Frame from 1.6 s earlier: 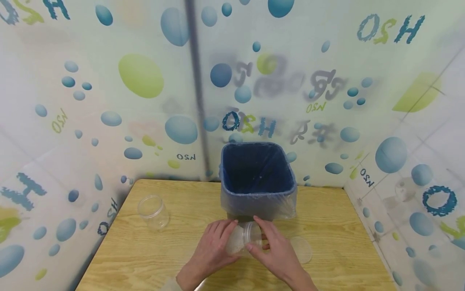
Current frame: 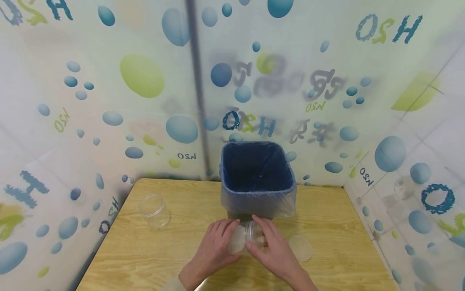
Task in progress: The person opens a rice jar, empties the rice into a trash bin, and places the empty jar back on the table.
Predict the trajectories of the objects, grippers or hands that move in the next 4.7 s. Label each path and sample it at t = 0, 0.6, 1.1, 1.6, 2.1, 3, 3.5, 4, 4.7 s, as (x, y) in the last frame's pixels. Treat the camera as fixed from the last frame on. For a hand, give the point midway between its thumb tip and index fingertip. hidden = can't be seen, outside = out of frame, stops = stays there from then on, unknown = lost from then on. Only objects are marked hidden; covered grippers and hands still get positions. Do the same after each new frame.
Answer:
clear round jar lid: (254, 234) (254, 237) (267, 237) (275, 241) (274, 242) (273, 250) stops
right hand: (245, 230) (246, 238) (257, 238) (264, 241) (265, 241) (263, 250) stops

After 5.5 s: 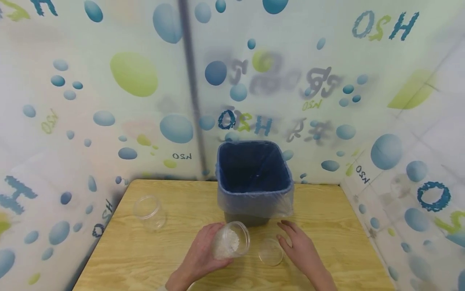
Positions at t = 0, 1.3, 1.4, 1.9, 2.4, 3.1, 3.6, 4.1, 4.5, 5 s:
clear plastic rice jar: (231, 241) (214, 230) (210, 227) (196, 205) (196, 188) (208, 176) (211, 172) (213, 169) stops
left hand: (225, 243) (206, 233) (203, 229) (187, 209) (190, 191) (200, 179) (203, 173) (205, 168) (207, 167) (208, 165)
right hand: (274, 230) (285, 179) stops

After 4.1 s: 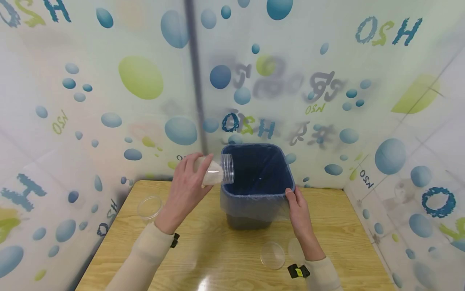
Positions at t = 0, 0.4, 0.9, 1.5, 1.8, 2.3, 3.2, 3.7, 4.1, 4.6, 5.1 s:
clear plastic rice jar: (216, 171) (216, 169) (218, 168) (221, 166) (221, 166) (222, 166) (223, 166) (224, 167) (224, 167) stops
left hand: (208, 169) (210, 169) (211, 167) (211, 162) (211, 162) (213, 161) (212, 161) (212, 162) (211, 166) stops

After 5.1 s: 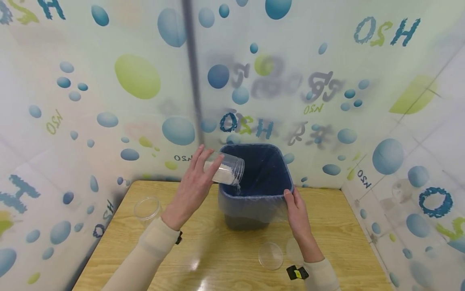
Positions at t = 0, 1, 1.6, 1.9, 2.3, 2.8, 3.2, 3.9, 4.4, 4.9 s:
clear plastic rice jar: (225, 168) (227, 169) (224, 167) (224, 168) (225, 168) (230, 166) (232, 167) (234, 171) (234, 171) (228, 166)
left hand: (213, 167) (211, 165) (210, 165) (212, 169) (214, 170) (217, 165) (220, 166) (224, 170) (222, 170) (218, 168)

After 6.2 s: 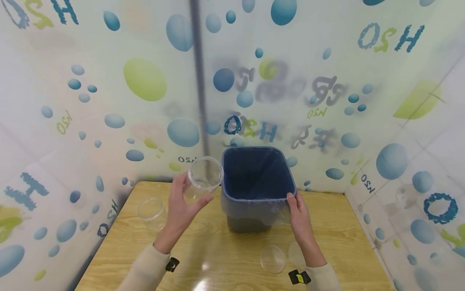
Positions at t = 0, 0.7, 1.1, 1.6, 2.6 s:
clear plastic rice jar: (202, 180) (190, 205) (187, 215) (188, 219) (186, 221)
left hand: (199, 185) (189, 209) (184, 219) (185, 224) (183, 228)

